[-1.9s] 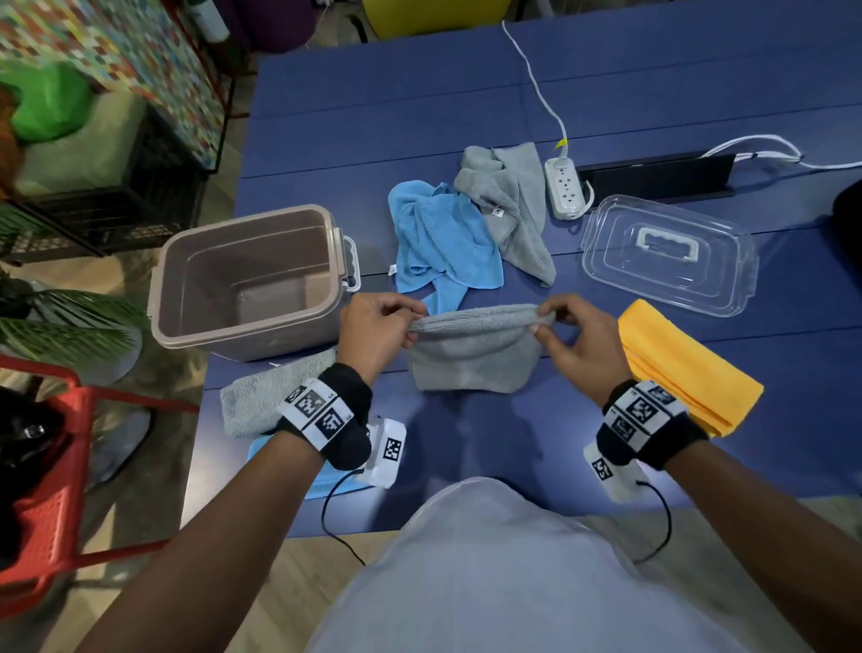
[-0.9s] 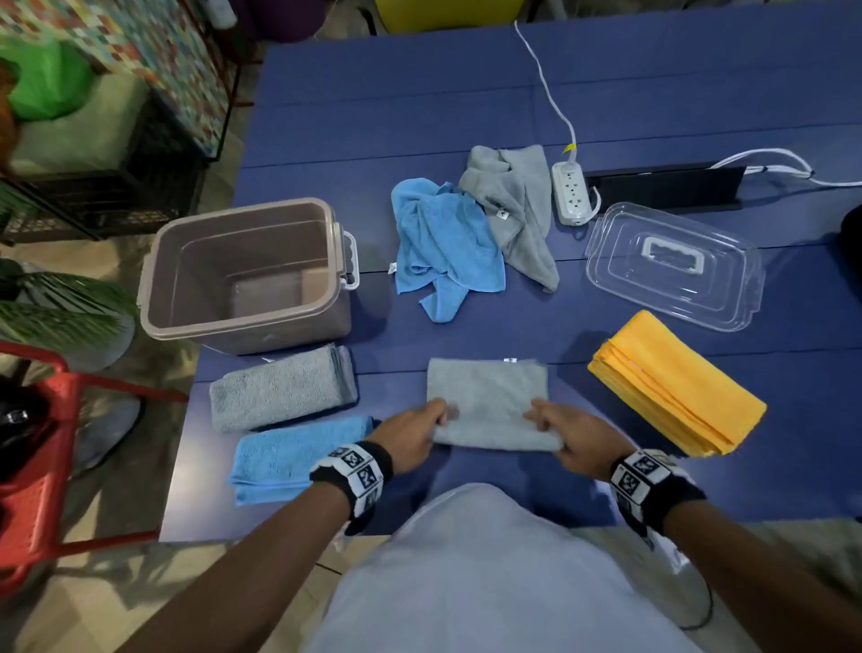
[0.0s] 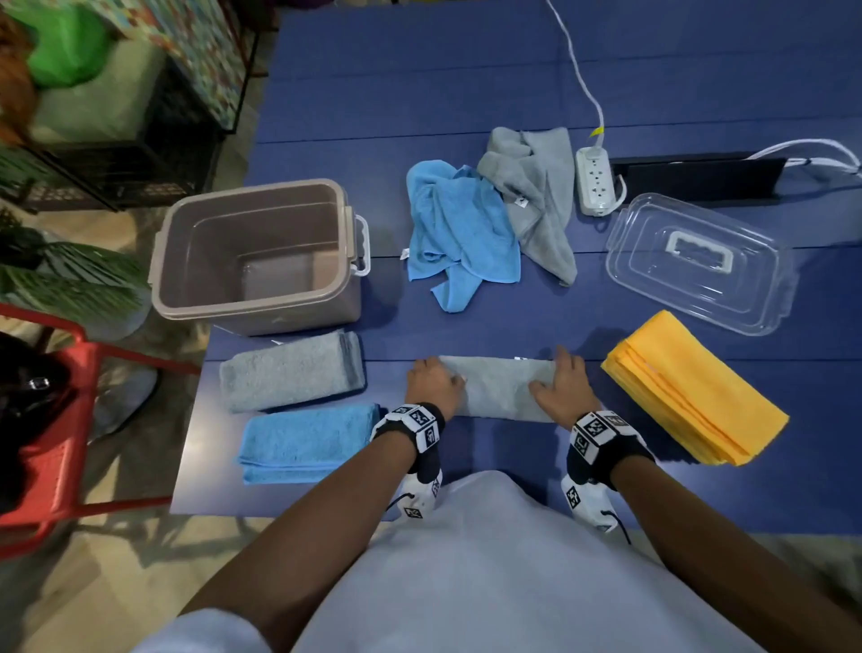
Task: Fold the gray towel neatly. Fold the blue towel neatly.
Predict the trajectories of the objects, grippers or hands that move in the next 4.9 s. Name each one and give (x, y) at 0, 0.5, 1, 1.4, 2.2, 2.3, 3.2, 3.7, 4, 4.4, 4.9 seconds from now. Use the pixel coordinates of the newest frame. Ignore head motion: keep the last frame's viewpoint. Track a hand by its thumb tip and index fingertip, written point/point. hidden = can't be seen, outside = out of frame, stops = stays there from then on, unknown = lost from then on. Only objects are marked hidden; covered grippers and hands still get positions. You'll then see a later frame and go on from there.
gray towel: (497, 388) (481, 392) (244, 361) (270, 372) (259, 375) stops
blue towel: (469, 232) (469, 232) (469, 232) (469, 232) (469, 232) (469, 232) (474, 245) (444, 234) (439, 217) (446, 224) (467, 261)
left hand: (457, 374)/(435, 368) (447, 374)/(434, 374) (233, 353)/(205, 344) (252, 385)/(264, 350) (481, 291)/(480, 281) (491, 299)/(491, 284) (480, 217)/(477, 229) outside (266, 20)/(277, 71) (296, 84)/(297, 113) (460, 151)/(455, 155)
right hand: (534, 384)/(557, 350) (509, 383)/(507, 366) (311, 356)/(314, 326) (314, 356)/(312, 328) (527, 317)/(528, 296) (533, 318)/(533, 298) (504, 216)/(507, 232) (519, 206)/(533, 243) (575, 217)/(590, 240) (611, 205)/(612, 222) (472, 147)/(487, 149)

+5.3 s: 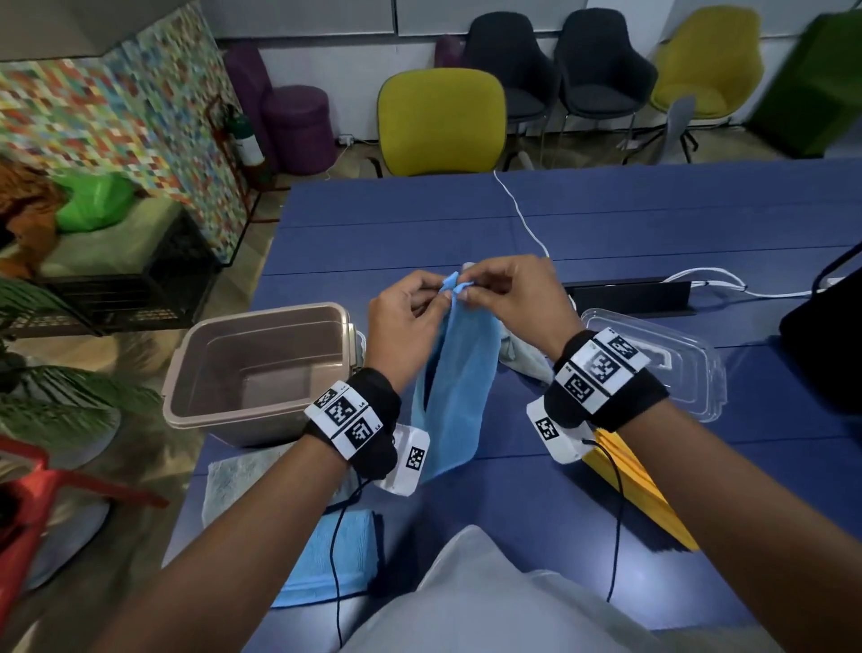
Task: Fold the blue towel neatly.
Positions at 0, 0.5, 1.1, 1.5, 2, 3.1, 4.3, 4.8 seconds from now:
blue towel: (458, 377) (467, 372) (495, 320) (506, 320) (524, 342) (491, 360) (487, 355) (453, 332)
left hand: (449, 290)/(454, 286) (457, 305)/(439, 300) (427, 359)/(422, 363) (400, 361)/(389, 376) (471, 428)/(458, 432) (389, 360)/(360, 371) (372, 348)/(357, 341) (372, 393)/(382, 387)
right hand: (460, 294)/(457, 283) (477, 270)/(461, 252) (538, 206)/(532, 188) (597, 217)/(579, 205) (547, 258)/(521, 252) (625, 309)/(609, 299) (628, 301)/(620, 289) (611, 363)/(591, 364)

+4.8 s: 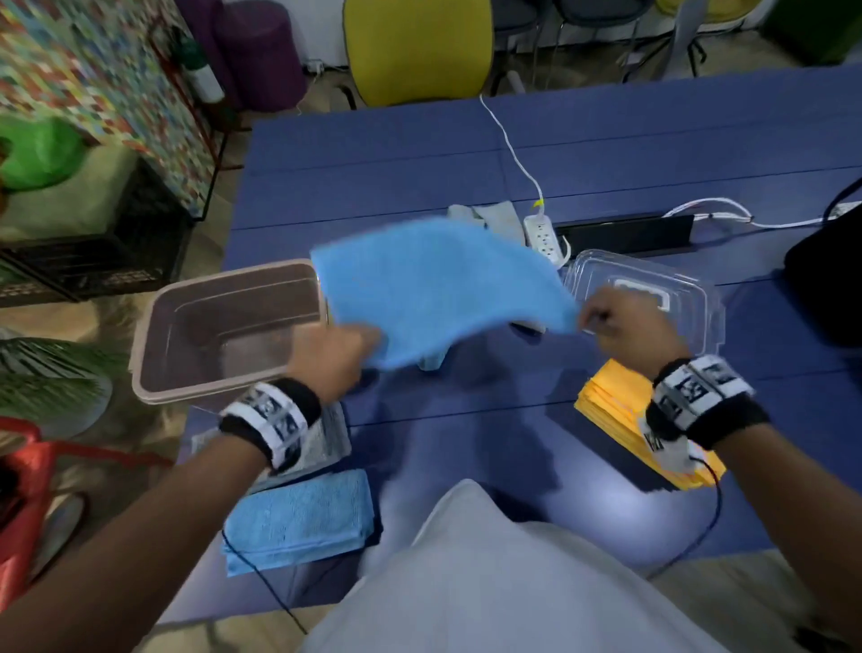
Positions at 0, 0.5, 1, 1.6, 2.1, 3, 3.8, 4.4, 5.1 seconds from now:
blue towel: (438, 285) (488, 390) (484, 335) (487, 342) (482, 318) (453, 351) (483, 432) (476, 451) (472, 374)
left hand: (352, 357)/(363, 351) (364, 385)/(372, 386) (362, 329)/(357, 304) (353, 350)/(358, 331) (405, 317)/(401, 308) (442, 329)/(462, 297) (425, 480)/(447, 457) (484, 509)/(493, 491) (419, 405)/(428, 384)
right hand: (608, 312)/(586, 315) (638, 354)/(630, 338) (653, 290)/(652, 277) (629, 296)/(623, 283) (561, 286)/(560, 274) (482, 360)/(467, 282) (557, 483)/(539, 473) (523, 520)/(501, 470) (538, 395)/(511, 361)

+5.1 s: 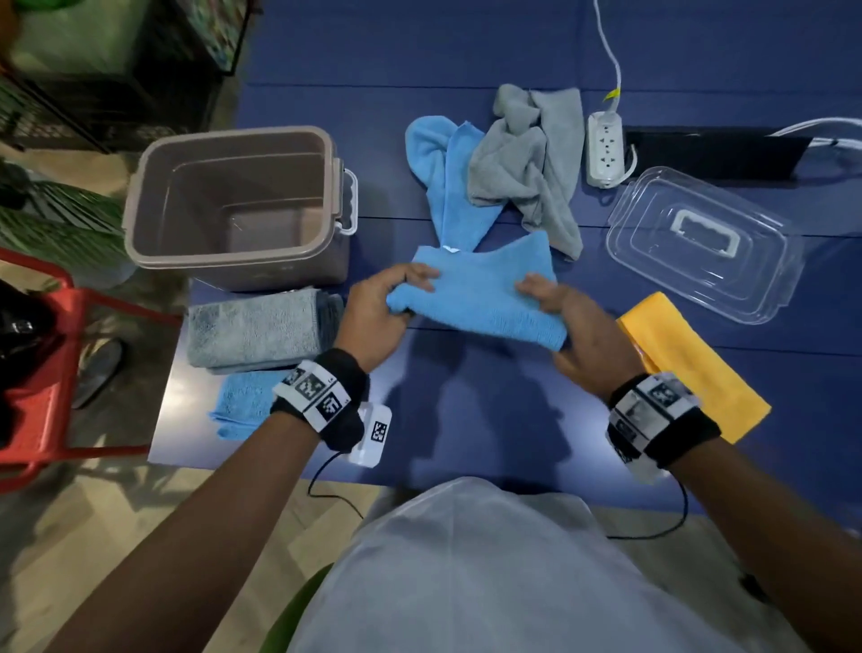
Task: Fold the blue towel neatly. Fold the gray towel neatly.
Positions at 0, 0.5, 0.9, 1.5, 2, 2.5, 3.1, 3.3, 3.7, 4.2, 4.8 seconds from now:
blue towel: (482, 292) (481, 364) (481, 356) (408, 354) (263, 355) (297, 400) (315, 409) stops
gray towel: (531, 160) (531, 160) (531, 160) (531, 160) (531, 160) (531, 160) (531, 160) (531, 160) (544, 167) (497, 276) (508, 218)
left hand: (416, 315)/(428, 294) (431, 363)/(422, 370) (442, 342)/(418, 335) (361, 344)/(356, 346) (212, 386)/(182, 329) (238, 437)/(231, 417) (450, 246)/(442, 249) (504, 247)/(501, 239) (515, 233)/(521, 233) (418, 248)/(438, 228) (315, 195)/(332, 208)
right hand: (548, 328)/(526, 285) (528, 380)/(534, 381) (519, 345)/(539, 329) (425, 336)/(434, 323) (297, 365)/(273, 333) (297, 430)/(289, 404) (445, 343)/(434, 339) (519, 329)/(502, 320) (566, 290)/(561, 263) (560, 281)/(555, 277) (671, 262)/(666, 280)

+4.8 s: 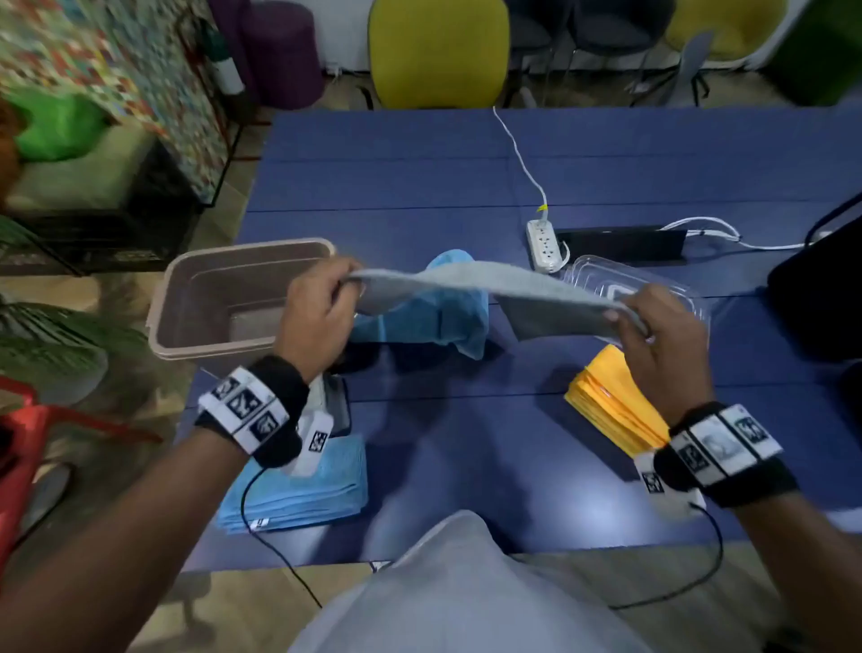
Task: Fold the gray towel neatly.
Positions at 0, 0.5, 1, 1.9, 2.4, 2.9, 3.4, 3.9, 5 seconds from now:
gray towel: (492, 289) (475, 407) (490, 368) (486, 376) (490, 364) (507, 313) (523, 300) (504, 314) (530, 278)
left hand: (351, 279)/(363, 288) (361, 443)/(372, 445) (416, 328)/(410, 338) (478, 334)/(490, 288) (479, 313)/(468, 239) (527, 237)/(482, 253) (479, 285)/(470, 285) (469, 305)/(444, 312) (398, 276)/(399, 244)
right hand: (614, 303)/(613, 316) (602, 487)/(592, 476) (587, 341)/(598, 349) (493, 340)/(483, 312) (497, 305)/(499, 297) (506, 218)/(503, 213) (539, 214)/(540, 206) (587, 171)/(588, 162) (691, 191)/(697, 182)

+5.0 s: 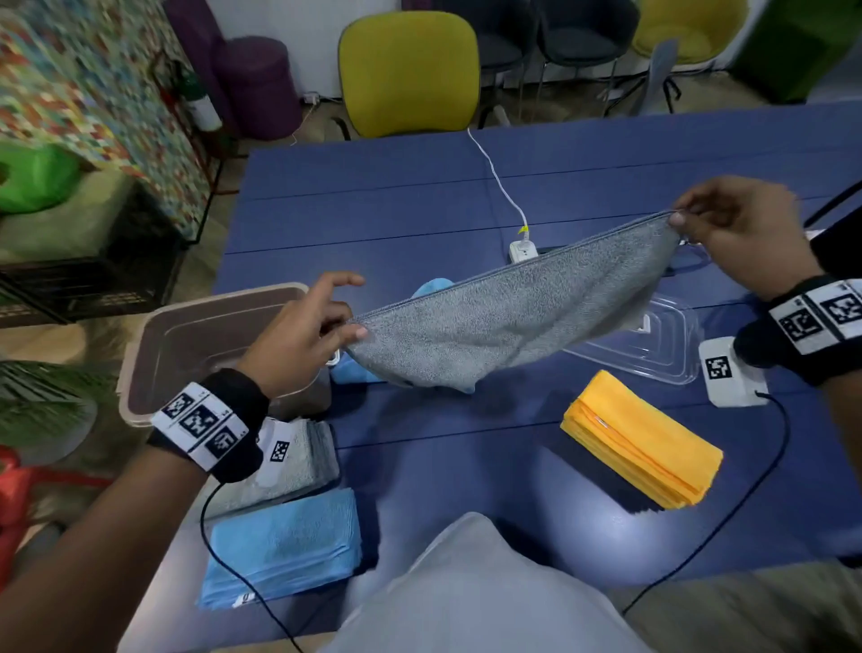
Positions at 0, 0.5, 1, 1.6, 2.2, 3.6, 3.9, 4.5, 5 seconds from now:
gray towel: (512, 312) (483, 247) (482, 298) (473, 453) (478, 491) (469, 446) (468, 433) (467, 430) (466, 426)
left hand: (371, 330)/(369, 296) (353, 300)/(355, 303) (332, 255)/(330, 258) (372, 490)/(380, 490) (397, 499)/(404, 486) (378, 418)/(376, 410) (390, 400)/(370, 401) (378, 391)/(368, 392) (374, 384)/(367, 383)
right hand: (667, 220)/(673, 212) (614, 245)/(613, 242) (640, 234)/(650, 232) (596, 532)/(573, 517) (536, 476)/(528, 470) (554, 381)/(552, 376) (562, 378)/(561, 372) (570, 380)/(570, 376) (549, 368)/(556, 374)

